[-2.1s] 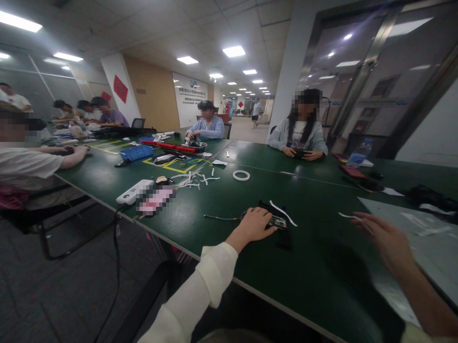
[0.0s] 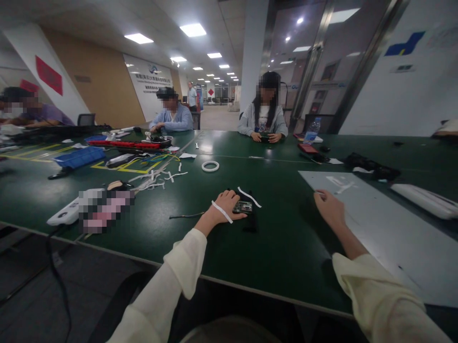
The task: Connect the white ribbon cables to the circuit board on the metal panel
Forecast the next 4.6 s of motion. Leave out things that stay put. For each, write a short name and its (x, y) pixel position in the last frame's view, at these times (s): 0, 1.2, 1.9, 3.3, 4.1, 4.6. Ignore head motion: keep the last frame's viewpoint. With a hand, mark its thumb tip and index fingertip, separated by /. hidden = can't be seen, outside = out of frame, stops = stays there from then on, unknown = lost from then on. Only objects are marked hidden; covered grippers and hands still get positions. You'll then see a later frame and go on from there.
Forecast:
circuit board in black bracket with cables: (243, 207) (234, 194) (234, 186) (285, 192) (284, 188) hidden
gray metal panel: (379, 224) (319, 219) (279, 227) (273, 228) stops
white tape strip: (223, 212) (213, 203) (212, 201) (219, 199) stops
white tape strip: (250, 196) (237, 180) (237, 172) (290, 178) (291, 177) hidden
left hand: (246, 217)/(240, 201) (236, 201)/(229, 191) (237, 193)/(227, 183) (236, 190)/(236, 195) (240, 204)/(240, 201) (243, 211)/(247, 203)
right hand: (317, 195)/(317, 192) (271, 211)/(267, 220) (255, 237)/(254, 249) (298, 195)/(298, 190) (295, 194)/(295, 192) unknown

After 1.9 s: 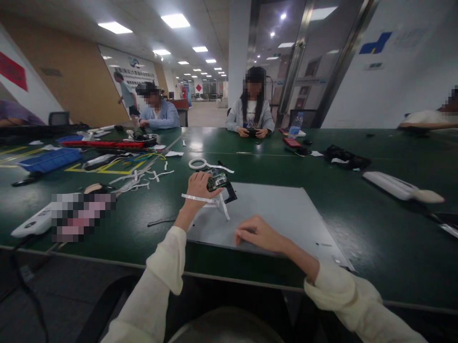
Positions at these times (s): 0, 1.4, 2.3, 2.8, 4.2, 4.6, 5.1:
circuit board in black bracket with cables: (219, 182) (267, 185) (266, 181) hidden (251, 200) stops
white tape strip: (221, 168) (271, 172) (273, 170) hidden (256, 187) stops
left hand: (222, 189)/(212, 179) (221, 186)/(222, 191) (225, 200)/(225, 197) (227, 206)/(231, 198) (228, 204)/(231, 195) (224, 202)/(226, 195) (225, 202)/(225, 198)
right hand: (238, 230)/(237, 241) (278, 187)/(279, 182) (276, 187)/(276, 184) unknown

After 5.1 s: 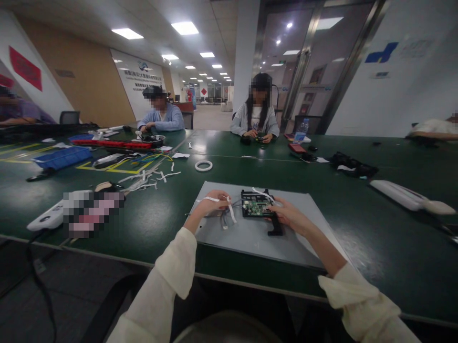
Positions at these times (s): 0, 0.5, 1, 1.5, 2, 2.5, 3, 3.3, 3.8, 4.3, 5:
circuit board in black bracket with cables: (257, 206) (257, 210) (260, 211) (260, 211) (260, 211) (260, 210) (261, 210) (261, 211) (261, 211) (262, 212) (268, 214)
white tape strip: (210, 198) (212, 200) (214, 203) (215, 206) (215, 206) (216, 206) (216, 206) (217, 207) (217, 206) (232, 214) (253, 213)
white tape strip: (263, 194) (263, 196) (266, 198) (266, 198) (266, 198) (266, 198) (266, 198) (266, 198) (266, 198) (266, 198) (275, 200)
left hand: (232, 205)/(231, 201) (230, 203)/(230, 202) (229, 202)/(231, 202) (230, 202)/(232, 204) (229, 202)/(231, 205) (229, 201)/(230, 204) (229, 201)/(230, 203) (229, 202)/(231, 203) (227, 201)/(228, 196) (247, 202)/(249, 199) (267, 207)/(269, 197)
right hand: (267, 208)/(269, 198) (268, 210)/(270, 200) (269, 210)/(274, 202) (270, 209)/(273, 204) (272, 210)/(275, 204) (272, 210)/(275, 204) (274, 210)/(276, 204) (274, 211)/(276, 205) (274, 211)/(276, 206) (280, 206)/(282, 210) (283, 201)/(278, 199)

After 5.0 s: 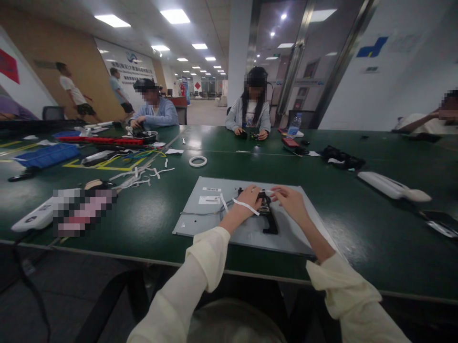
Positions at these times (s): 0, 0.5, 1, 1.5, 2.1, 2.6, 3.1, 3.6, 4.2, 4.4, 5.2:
white tape strip: (246, 206) (247, 205) (247, 206) (247, 204) (248, 202) (246, 199) (246, 200) (247, 199) (248, 198) (251, 201) (274, 216)
left hand: (260, 200)/(262, 190) (261, 202)/(256, 180) (261, 200)/(260, 189) (260, 201)/(261, 192) (261, 201)/(260, 193) (262, 202)/(259, 193) (261, 202)/(258, 193) (262, 202)/(260, 193) (260, 193)/(261, 178) (262, 192)/(262, 177) (272, 216)/(269, 224)
right hand: (275, 193)/(270, 191) (269, 190)/(265, 187) (272, 198)/(268, 195) (276, 200)/(271, 198) (277, 202)/(276, 203) (274, 201)/(277, 204) (276, 202)/(275, 203) (274, 201)/(273, 202) (269, 195)/(264, 203) (263, 203)/(262, 216) (281, 213)/(290, 226)

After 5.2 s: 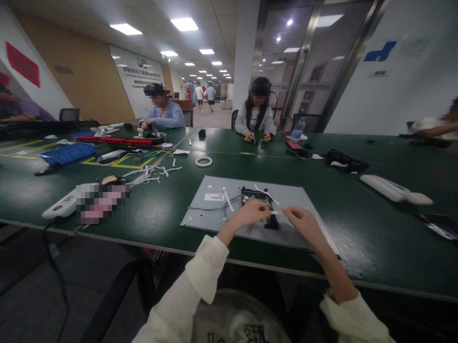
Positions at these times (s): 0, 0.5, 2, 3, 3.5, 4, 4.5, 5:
circuit board in black bracket with cables: (256, 198) (256, 198) (256, 198) (268, 190) (295, 192) (322, 194) (329, 195) (329, 195)
gray metal panel: (258, 213) (258, 213) (258, 213) (276, 201) (302, 200) (327, 200) (341, 208) (341, 208)
white tape strip: (267, 193) (267, 193) (267, 193) (279, 185) hidden hidden hidden hidden
left hand: (273, 212)/(270, 219) (268, 215)/(264, 218) (232, 210)/(235, 205) (221, 209)/(225, 200) (221, 212)/(225, 203) (223, 217)/(228, 209) (226, 220)/(231, 213) (229, 224)/(234, 217)
right hand: (282, 209)/(290, 222) (282, 216)/(287, 225) (282, 215)/(285, 213) (266, 218)/(265, 203) unknown

